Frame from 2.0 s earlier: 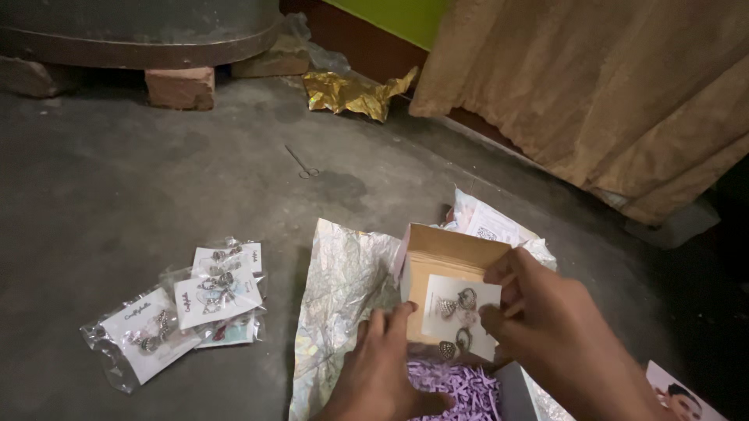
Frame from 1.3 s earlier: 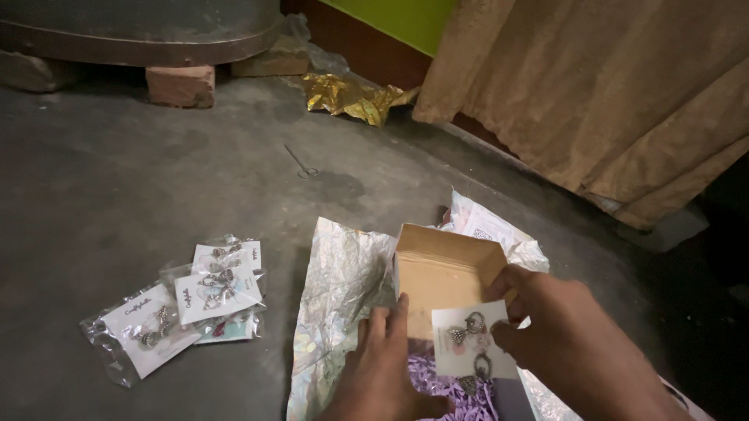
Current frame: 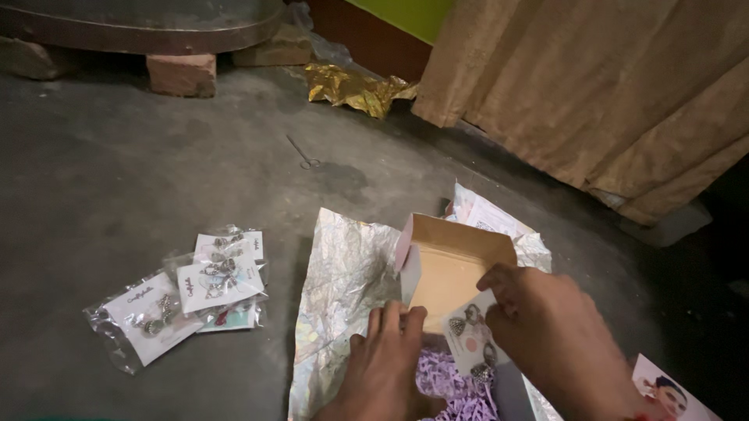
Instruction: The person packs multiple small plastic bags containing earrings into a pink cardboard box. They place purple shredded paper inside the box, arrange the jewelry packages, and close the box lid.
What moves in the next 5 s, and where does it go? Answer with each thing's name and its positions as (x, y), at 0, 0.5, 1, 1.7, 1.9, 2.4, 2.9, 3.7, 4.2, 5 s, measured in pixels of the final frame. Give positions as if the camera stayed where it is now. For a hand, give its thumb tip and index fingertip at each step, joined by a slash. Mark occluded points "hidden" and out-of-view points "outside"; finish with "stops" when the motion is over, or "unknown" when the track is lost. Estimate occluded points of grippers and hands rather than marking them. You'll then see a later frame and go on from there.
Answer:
packet of hoop earrings: (475, 339) (467, 343) (458, 351) (444, 349) (448, 352) (464, 364) (442, 405) (428, 419) outside outside
left hand: (437, 412)/(416, 314) (451, 403)/(422, 312) (451, 408)/(422, 313) (442, 404)/(430, 308) (443, 397)/(439, 322) (404, 326)/(472, 363) (420, 378)/(448, 363) (408, 378)/(448, 397) (413, 324)/(464, 385) (410, 323)/(456, 380)
right hand: (497, 318)/(483, 287) (499, 327)/(493, 298) (485, 333)/(483, 312) (472, 332)/(478, 322) (477, 326)/(477, 315) (479, 320)/(467, 304) (457, 361)/(447, 338) (461, 380)/(453, 358) (444, 398)/(432, 367) outside/(415, 386)

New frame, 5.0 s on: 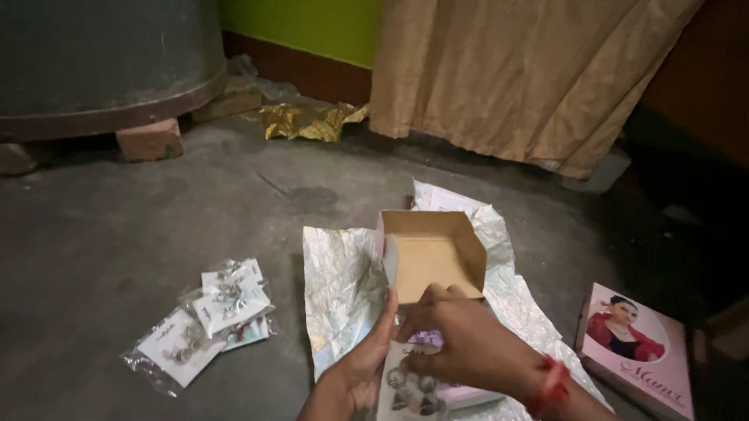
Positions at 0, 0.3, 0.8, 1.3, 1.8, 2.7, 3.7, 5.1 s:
packet of hoop earrings: (412, 384) (410, 363) (419, 349) (412, 358) (418, 361) (421, 357) (205, 289) (118, 319)
left hand: (387, 294)/(436, 332) (379, 283)/(418, 302) (419, 305)/(425, 297) (406, 301)/(415, 304) (403, 318)/(410, 313) (417, 321)/(416, 307) (166, 255)/(172, 243) (286, 260)/(269, 247)
right hand: (404, 370)/(398, 335) (432, 345)/(441, 319) (451, 323)/(448, 306) (459, 304)/(450, 311) (458, 330)/(451, 322) (451, 321)/(451, 312) (340, 269)/(325, 254) (361, 323)/(365, 299)

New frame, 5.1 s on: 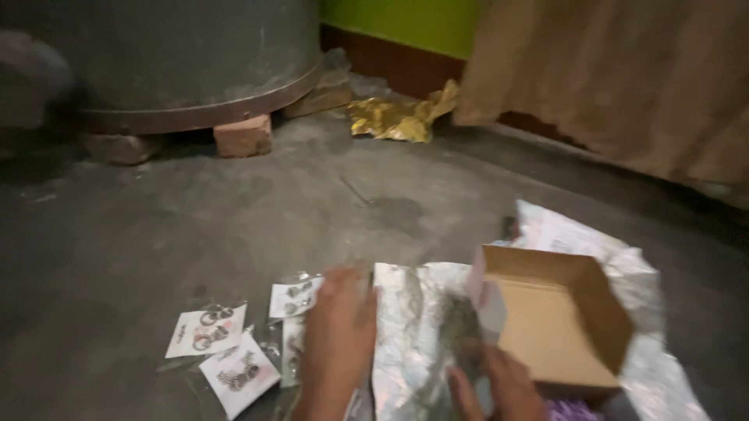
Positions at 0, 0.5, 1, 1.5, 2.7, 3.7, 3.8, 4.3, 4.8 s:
pink cardboard box: (556, 345) (547, 347) (515, 343) (518, 343) (513, 343) (594, 363) stops
purple shredded paper: (571, 412) (571, 412) hidden hidden (499, 419) (604, 404) (612, 414) outside outside
left hand: (381, 293)/(363, 273) (526, 377)/(500, 336) (495, 358)/(480, 324) (512, 395)/(504, 367) (489, 390)/(497, 368) outside/(566, 348) outside/(574, 359) outside/(557, 405) outside
right hand: (457, 374)/(463, 345) (679, 420)/(702, 396) outside outside outside/(533, 416) outside/(597, 401) outside/(603, 389) outside/(610, 404) outside

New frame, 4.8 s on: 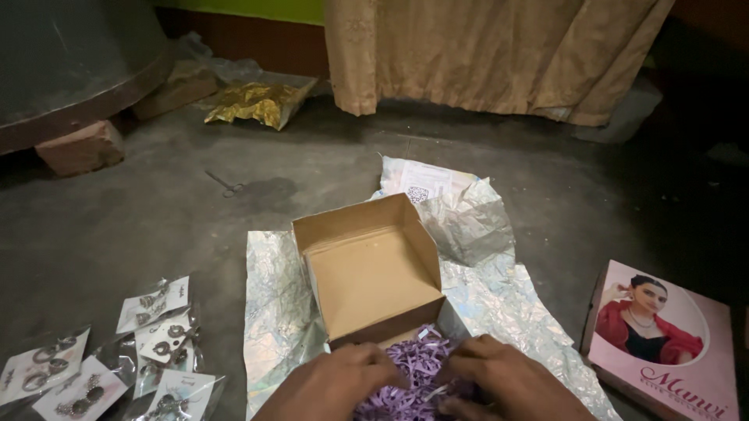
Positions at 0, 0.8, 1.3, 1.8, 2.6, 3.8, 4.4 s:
purple shredded paper: (412, 374) (408, 391) (415, 370) (408, 366) (404, 410) stops
packet of butterfly earrings: (179, 400) (179, 400) (179, 400) (179, 400) (179, 400) (287, 346) (322, 384)
left hand: (372, 409)/(391, 387) (383, 383)/(392, 377) (398, 393)/(394, 376) (390, 415)/(397, 377) (172, 376)/(169, 367) (194, 370)/(212, 345) (267, 352)/(282, 344)
right hand: (451, 412)/(446, 391) (426, 356)/(412, 335) (446, 344)/(443, 314) (438, 398)/(422, 363) (285, 399)/(290, 351) (287, 393)/(297, 373) (375, 348)/(380, 321)

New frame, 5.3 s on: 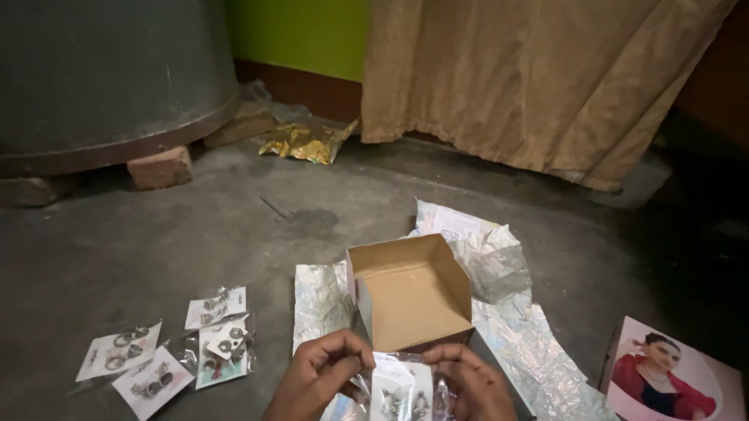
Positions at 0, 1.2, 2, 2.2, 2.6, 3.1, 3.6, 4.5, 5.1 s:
packet of butterfly earrings: (400, 394) (418, 406) (392, 400) (391, 398) (384, 401) (384, 405) (399, 407) (399, 388) (390, 401)
left hand: (356, 361)/(367, 363) (390, 381)/(380, 359) (362, 375)/(360, 354) (361, 377)/(361, 353) (356, 380)/(361, 356) (358, 380)/(363, 353) (373, 397)/(380, 370) (391, 402)/(390, 377) (153, 378)/(136, 353)
right hand: (444, 364)/(429, 356) (429, 360)/(437, 352) (419, 363)/(427, 364) (415, 362)/(423, 364) (400, 379)/(408, 363) (397, 393)/(401, 358) outside/(398, 363) (406, 414)/(398, 361) (257, 397)/(262, 365)

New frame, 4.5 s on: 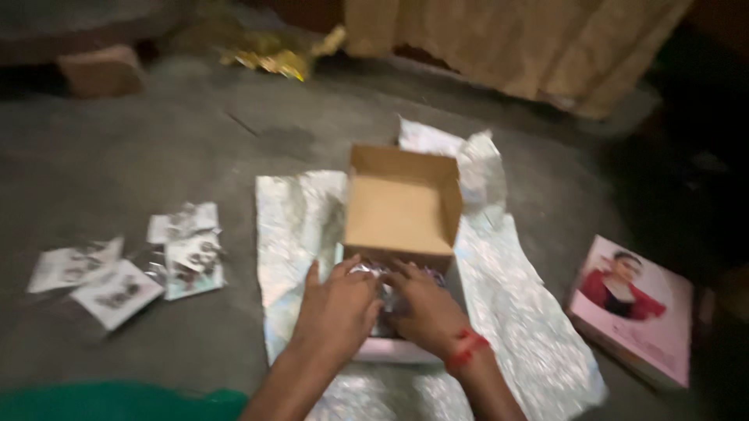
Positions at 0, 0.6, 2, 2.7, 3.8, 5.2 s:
packet of round silver earrings: (117, 295) (117, 295) (339, 216) (318, 231) (428, 298) (417, 301)
left hand: (373, 307)/(373, 286) (120, 283)/(99, 259) (191, 209)/(209, 215) (260, 300)/(263, 301) (366, 293)/(380, 271) (405, 335)/(403, 278)
right hand: (388, 319)/(382, 271) (235, 298)/(239, 268) (355, 216)/(361, 215) (339, 236)/(358, 199) (445, 281)/(450, 260) (434, 331)/(421, 281)

